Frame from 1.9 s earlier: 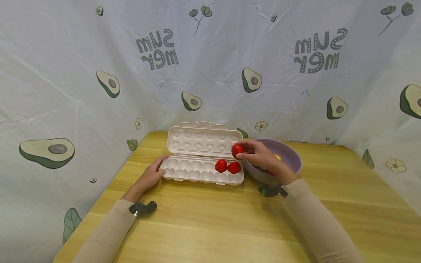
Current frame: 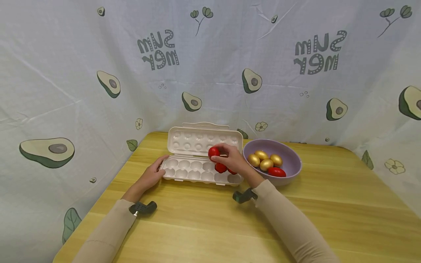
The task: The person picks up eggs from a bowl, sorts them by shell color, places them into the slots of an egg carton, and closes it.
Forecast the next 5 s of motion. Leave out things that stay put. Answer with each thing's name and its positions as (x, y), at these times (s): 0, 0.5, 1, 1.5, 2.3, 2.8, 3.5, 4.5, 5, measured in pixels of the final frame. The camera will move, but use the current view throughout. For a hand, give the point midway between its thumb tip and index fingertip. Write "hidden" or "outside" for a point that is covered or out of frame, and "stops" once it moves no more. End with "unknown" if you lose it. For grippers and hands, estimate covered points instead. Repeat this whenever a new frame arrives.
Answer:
red egg: (214, 153) (211, 157) (210, 159) (209, 160) (209, 163) stops
right hand: (220, 153) (217, 157) (216, 160) (216, 161) (215, 165) (215, 165) (217, 163) (250, 155) (270, 156)

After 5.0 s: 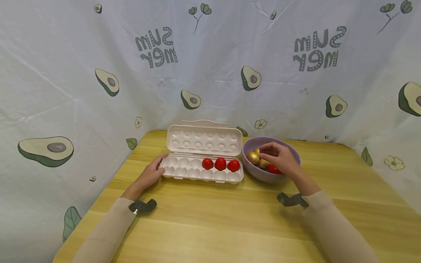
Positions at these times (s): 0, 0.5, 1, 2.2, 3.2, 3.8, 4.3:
right hand: (269, 153) (280, 154) (285, 158) (281, 169) stops

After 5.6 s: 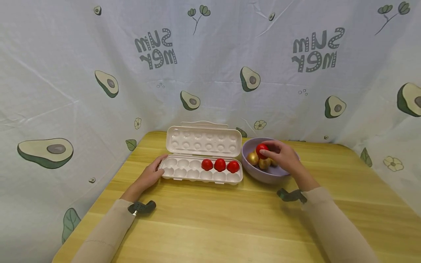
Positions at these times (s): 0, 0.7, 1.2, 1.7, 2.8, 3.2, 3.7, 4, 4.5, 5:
red egg: (262, 150) (241, 142) (223, 142) (211, 144) (198, 155) (197, 156) (196, 159) (196, 160) (194, 163) (194, 163)
right hand: (270, 148) (249, 139) (230, 138) (218, 141) (204, 152) (203, 154) (201, 157) (201, 158) (202, 158) (206, 153)

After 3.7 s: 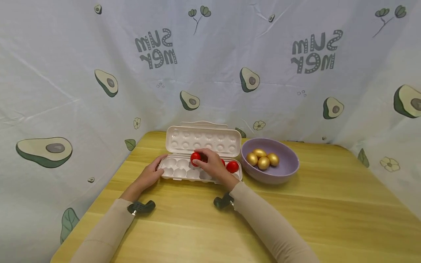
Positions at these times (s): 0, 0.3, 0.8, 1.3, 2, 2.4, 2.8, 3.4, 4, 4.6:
right hand: (201, 157) (201, 158) (202, 157) (206, 153) (234, 144) (251, 144) (260, 143) (260, 149) (257, 156) (255, 162)

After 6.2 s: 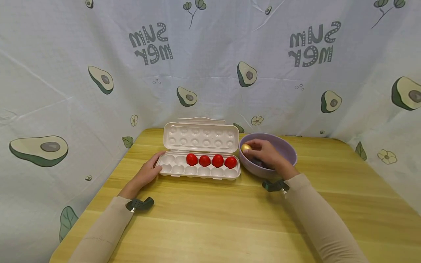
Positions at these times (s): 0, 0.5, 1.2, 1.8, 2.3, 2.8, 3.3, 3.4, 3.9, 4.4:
gold egg: (247, 149) (246, 147) (242, 145) (235, 149) (232, 157) (230, 163) (230, 164) (230, 164) (230, 166) (231, 170)
right hand: (253, 150) (254, 145) (251, 143) (242, 150) (239, 157) (238, 164) (238, 167) (237, 167) stops

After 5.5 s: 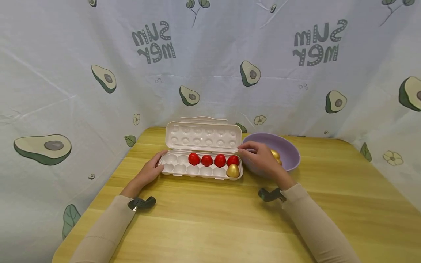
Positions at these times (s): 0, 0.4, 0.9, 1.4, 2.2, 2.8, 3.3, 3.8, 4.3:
right hand: (248, 152) (254, 148) (263, 148) (267, 149) (264, 152) (263, 159) stops

